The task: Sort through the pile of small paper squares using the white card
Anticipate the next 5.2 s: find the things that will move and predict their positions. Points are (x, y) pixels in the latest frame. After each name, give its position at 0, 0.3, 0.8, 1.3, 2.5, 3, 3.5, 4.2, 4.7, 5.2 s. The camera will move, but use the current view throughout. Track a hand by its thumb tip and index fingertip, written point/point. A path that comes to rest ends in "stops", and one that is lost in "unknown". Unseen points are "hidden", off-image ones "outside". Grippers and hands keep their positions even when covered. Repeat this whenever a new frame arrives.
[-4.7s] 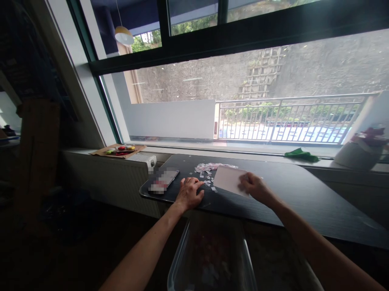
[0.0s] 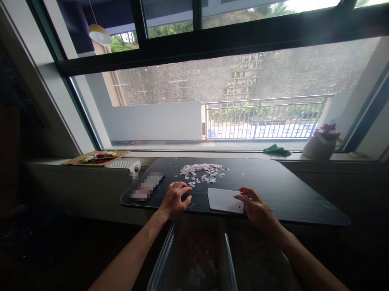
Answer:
white card: (226, 200) (226, 200) (226, 200) (226, 200) (224, 192) (233, 177) (230, 178) (238, 179) hidden hidden
left hand: (189, 196)/(192, 190) (190, 197)/(194, 190) (189, 197)/(194, 191) (191, 197)/(194, 195) (204, 182)/(213, 181) (198, 178)/(204, 177) (196, 176)/(202, 176) stops
right hand: (249, 207)/(232, 198) (248, 206)/(232, 201) (246, 205)/(232, 202) (244, 205)/(230, 202) (237, 190)/(225, 187) (239, 179)/(237, 179) (238, 176)/(238, 179) (241, 176)/(242, 180) unknown

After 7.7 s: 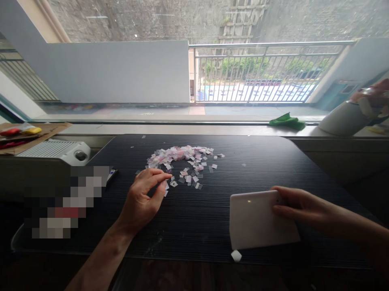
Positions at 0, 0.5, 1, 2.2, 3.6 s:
white card: (263, 220) (257, 196) (228, 184) hidden (268, 227)
left hand: (164, 181)/(172, 178) (163, 180)/(171, 177) (157, 177)/(166, 174) stops
right hand: (268, 207)/(271, 212) (266, 186)/(263, 192) (235, 184)/(238, 188) unknown

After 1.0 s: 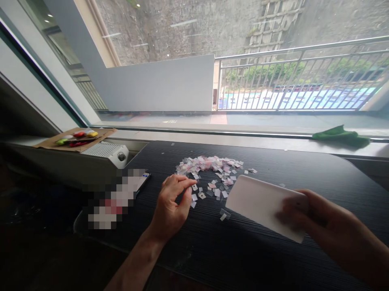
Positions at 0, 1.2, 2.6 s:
white card: (266, 207) hidden (328, 277)

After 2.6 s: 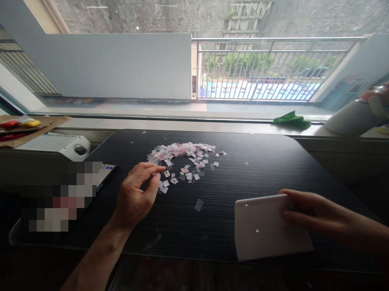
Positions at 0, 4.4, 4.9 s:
white card: (270, 227) (221, 196) (235, 194)
small clump of paper squares: hidden (193, 204) (215, 211)
left hand: (158, 174)/(166, 171) (146, 170)/(155, 164) (147, 170)/(154, 166)
right hand: (281, 212)/(282, 220) (230, 193)/(226, 193) (248, 194)/(243, 194)

